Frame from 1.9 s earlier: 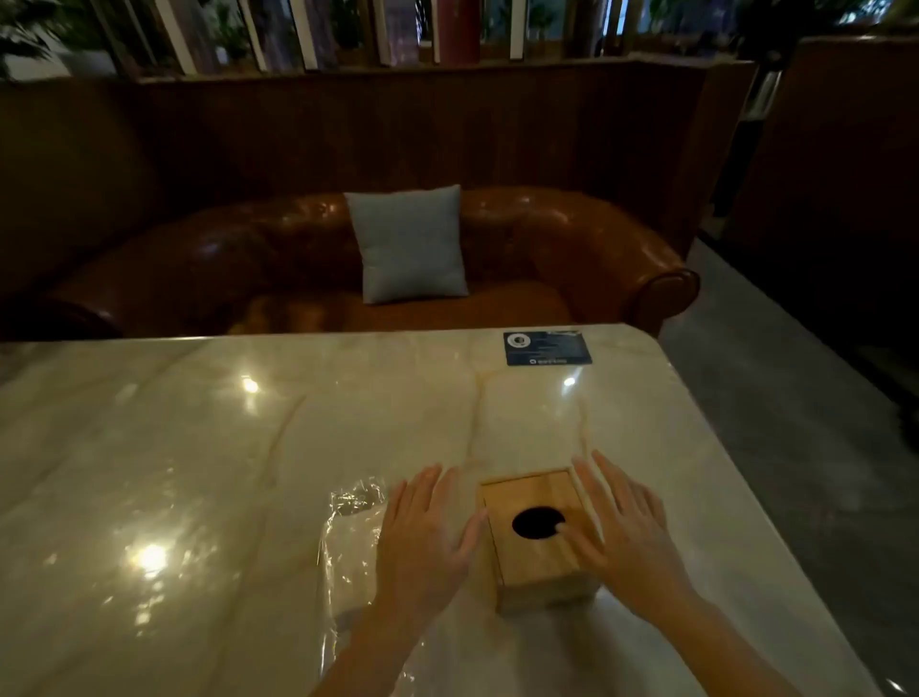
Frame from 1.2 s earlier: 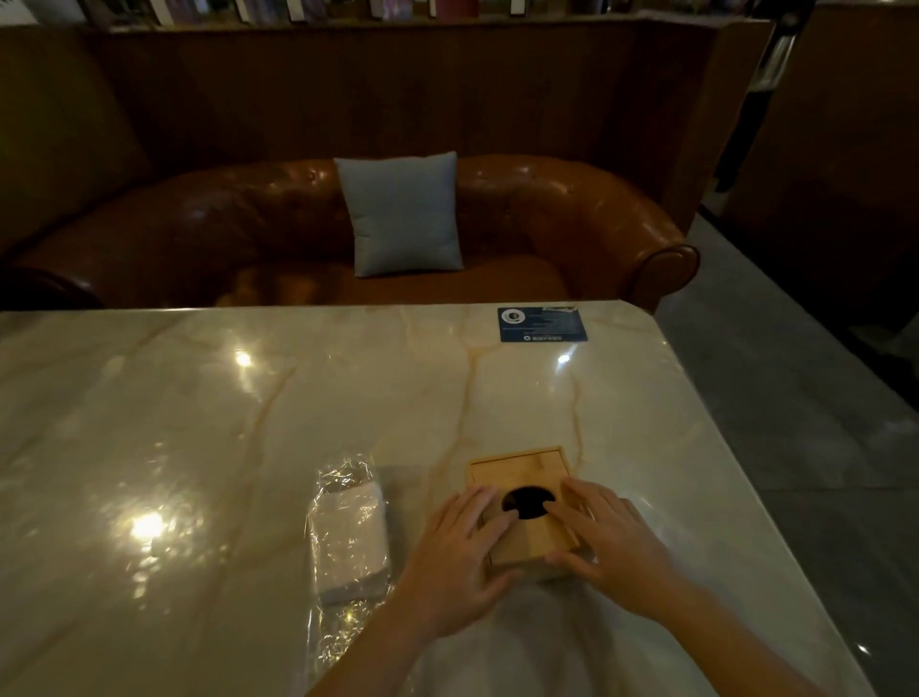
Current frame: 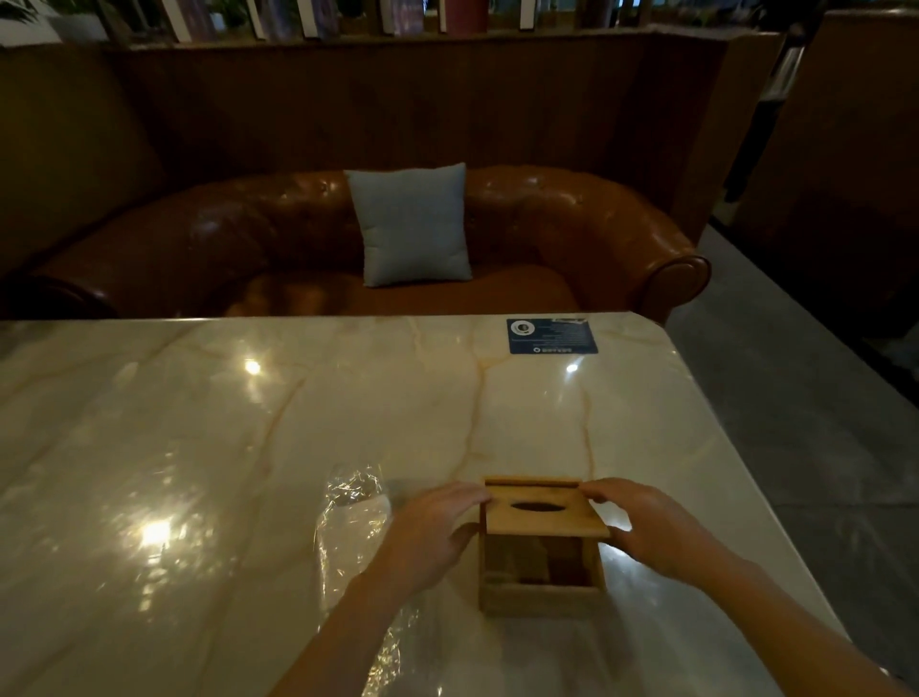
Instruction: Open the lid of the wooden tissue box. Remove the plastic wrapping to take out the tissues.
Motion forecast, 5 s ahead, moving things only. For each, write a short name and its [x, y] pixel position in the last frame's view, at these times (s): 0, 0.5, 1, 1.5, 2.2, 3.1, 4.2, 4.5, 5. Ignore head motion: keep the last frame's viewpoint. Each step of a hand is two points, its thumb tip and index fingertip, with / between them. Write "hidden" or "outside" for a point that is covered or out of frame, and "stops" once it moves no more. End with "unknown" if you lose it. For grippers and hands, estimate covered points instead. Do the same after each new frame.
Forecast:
wooden tissue box with hinged lid: [541, 549] [543, 544] [540, 530] [545, 527] stops
stack of white tissues: [353, 546] [353, 546] [353, 546] [353, 546] [364, 550] [344, 527] [301, 601] [295, 583] [275, 566]
clear plastic wrapping: [356, 572] [356, 572] [356, 572] [356, 572] [370, 597] [362, 588] [337, 615] [355, 605] [349, 606]
left hand: [478, 521]/[495, 482] [483, 484]/[493, 477] [482, 458]/[486, 457] [461, 467]/[449, 441] [350, 573]/[312, 531] [335, 525]/[338, 546] [257, 595]/[232, 586] [348, 567]/[319, 578] [294, 570]/[290, 592]
right hand: [582, 528]/[571, 481] [587, 493]/[576, 488] [575, 457]/[565, 461] [557, 455]/[564, 459] [380, 558]/[396, 524] [345, 556]/[357, 541] [368, 604]/[367, 545] [369, 596]/[367, 544] [376, 595]/[376, 538]

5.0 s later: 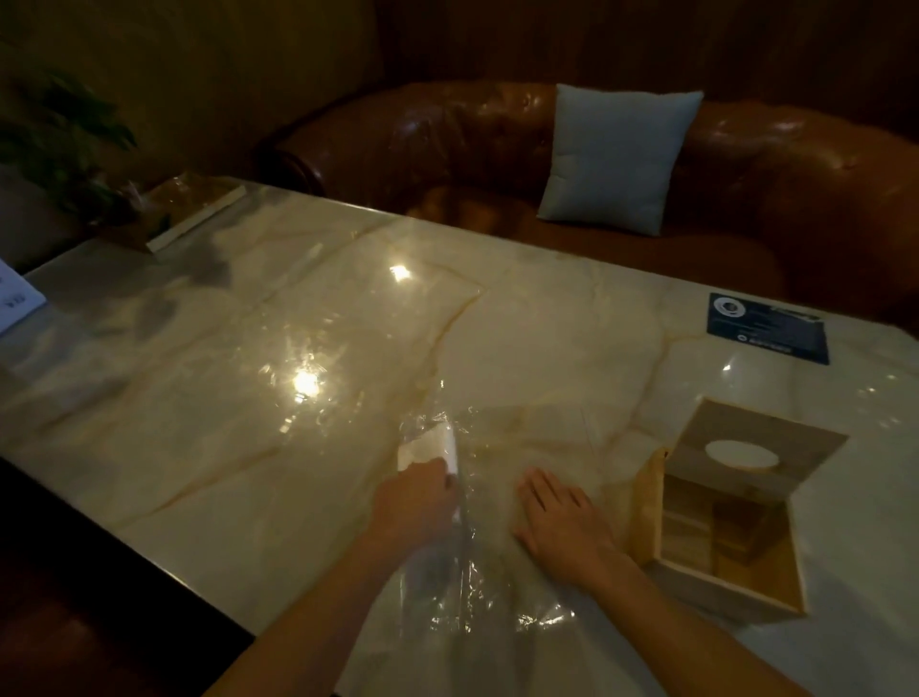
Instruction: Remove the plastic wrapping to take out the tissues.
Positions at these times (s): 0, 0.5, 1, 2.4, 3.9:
stack of white tissues: [429, 457] [390, 499] [402, 511] [498, 575] [498, 578]
clear plastic wrapping: [481, 517] [449, 520] [458, 525] [500, 519] [503, 530]
left hand: [451, 469]/[441, 485] [340, 520]/[342, 544] [397, 534]/[415, 501] [539, 615]/[518, 565] [407, 603]/[402, 617]
right hand: [511, 521]/[519, 470] [532, 500]/[538, 456] [499, 531]/[544, 493] [535, 483]/[534, 463] [608, 598]/[611, 610]

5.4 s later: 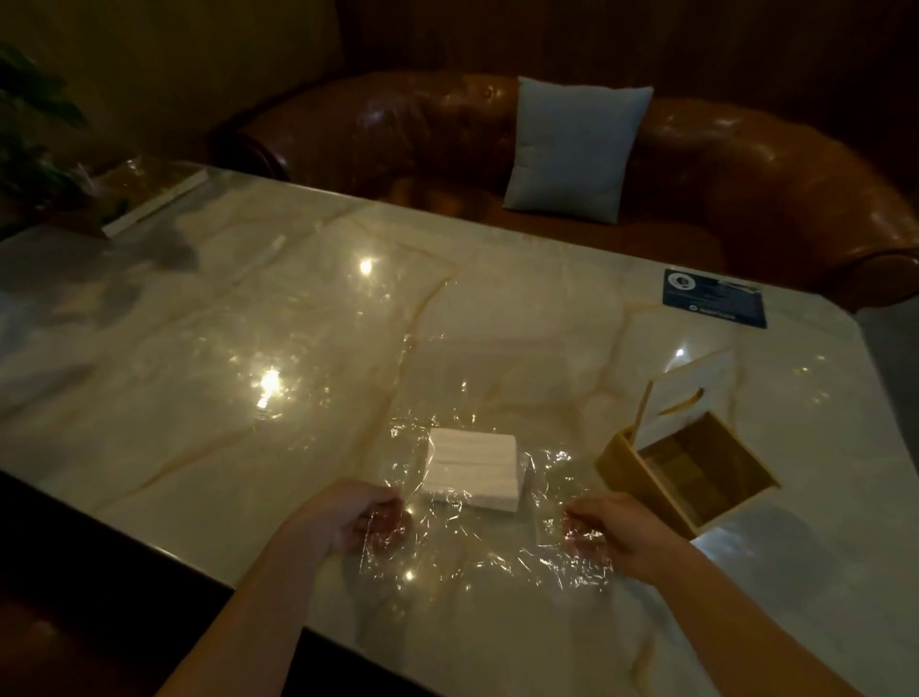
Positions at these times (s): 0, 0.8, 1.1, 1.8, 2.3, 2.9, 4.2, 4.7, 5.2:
stack of white tissues: [472, 469] [460, 401] [470, 435] [466, 431] [461, 394] [471, 415] [478, 439] [475, 448] [477, 450]
clear plastic wrapping: [481, 474] [480, 402] [478, 468] [466, 447] [470, 392] [469, 483] [435, 470] [430, 481] [424, 478]
left hand: [400, 499]/[403, 512] [388, 393]/[393, 403] [389, 497]/[391, 493] [390, 429]/[396, 437] [385, 378]/[388, 384] [378, 487]/[376, 495] [446, 461]/[454, 419] [466, 456]/[450, 428] [441, 447]/[435, 419]
right hand: [562, 508]/[562, 515] [568, 398]/[566, 411] [570, 491]/[575, 500] [557, 432]/[554, 446] [563, 383]/[561, 393] [555, 520]/[563, 530] [495, 622]/[500, 591] [456, 596]/[463, 567] [543, 434]/[566, 430]

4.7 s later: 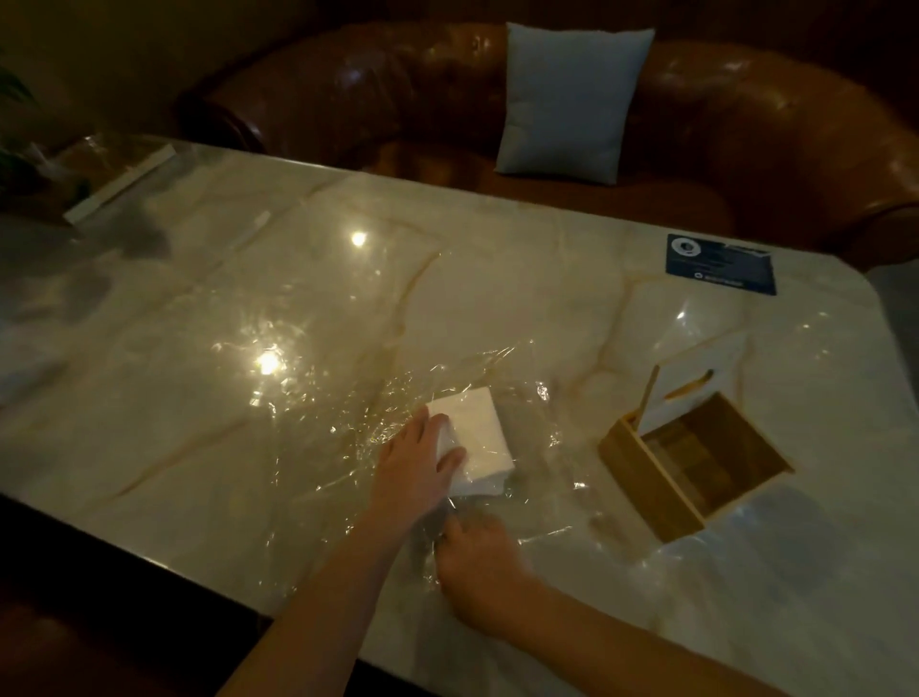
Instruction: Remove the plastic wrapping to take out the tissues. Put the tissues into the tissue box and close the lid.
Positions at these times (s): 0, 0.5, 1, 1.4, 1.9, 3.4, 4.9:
stack of white tissues: [470, 440] [471, 441] [471, 441] [471, 441] [473, 441] [563, 414] [680, 420]
clear plastic wrapping: [424, 474] [417, 474] [413, 475] [416, 481] [415, 486] [394, 462] [382, 480]
left hand: [460, 447]/[443, 417] [434, 439]/[427, 409] [428, 454]/[424, 418] [427, 450]/[423, 415] [432, 452]/[425, 427] [473, 380]/[489, 399] [627, 407]/[624, 395]
right hand: [454, 593]/[461, 562] [541, 421]/[565, 415] [518, 416]/[517, 418] [525, 440]/[519, 435] [473, 434]/[480, 421] [562, 410]/[560, 405] [726, 420]/[696, 395]

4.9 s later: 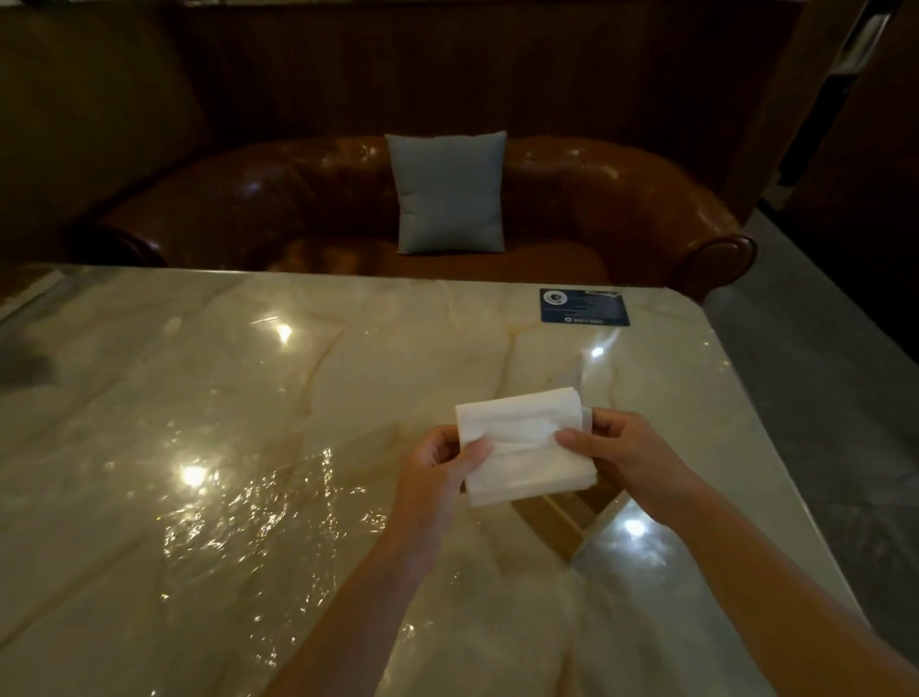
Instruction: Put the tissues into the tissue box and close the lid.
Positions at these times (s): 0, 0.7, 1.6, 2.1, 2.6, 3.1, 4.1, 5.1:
wooden tissue box with hinged lid: [569, 514] [569, 514] [569, 514] [569, 514] [569, 514] [569, 514] [572, 474] [581, 474]
stack of white tissues: [524, 446] [574, 450] [576, 470] [566, 482] [583, 468] [563, 475] [571, 483] [582, 485]
left hand: [488, 444]/[486, 434] [541, 451]/[537, 448] [551, 467]/[516, 459] [549, 499]/[520, 471] [587, 512]/[589, 505] [582, 496]/[556, 501] [576, 496]/[542, 503] [544, 447]/[543, 453]
right hand: [560, 438]/[545, 422] [591, 427]/[586, 431] [581, 445]/[588, 443] [582, 461]/[574, 451] [599, 449]/[581, 429] [589, 482]/[568, 477] [602, 476]/[601, 478] [604, 437]/[586, 434]

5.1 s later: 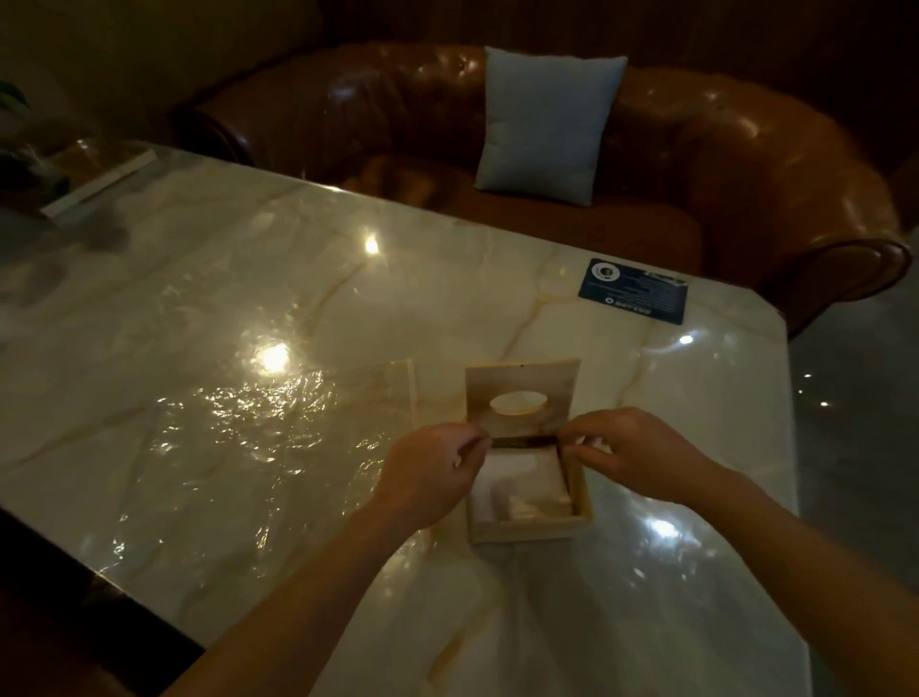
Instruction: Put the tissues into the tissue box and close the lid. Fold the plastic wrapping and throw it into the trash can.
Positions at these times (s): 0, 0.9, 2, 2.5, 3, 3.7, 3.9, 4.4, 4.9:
wooden tissue box with hinged lid: [526, 474] [526, 480] [528, 483] [531, 480] [551, 479] stops
clear plastic wrapping: [270, 471] [270, 471] [270, 471] [270, 471] [270, 471] [288, 480] [324, 502] [313, 511] [337, 518]
left hand: [487, 436]/[489, 441] [460, 431]/[472, 418] [524, 491]/[504, 447] [528, 486]/[510, 436] [353, 468]/[342, 422] [288, 557]/[291, 510] [320, 622]/[334, 560] [343, 575]/[346, 533] [253, 489]/[213, 459]
right hand: [562, 444]/[546, 435] [577, 422]/[564, 418] [537, 473]/[540, 417] [534, 471]/[538, 420] [398, 444]/[411, 407] [350, 472]/[372, 430] [348, 446]/[370, 405] [351, 430]/[370, 398] [384, 495]/[431, 467]

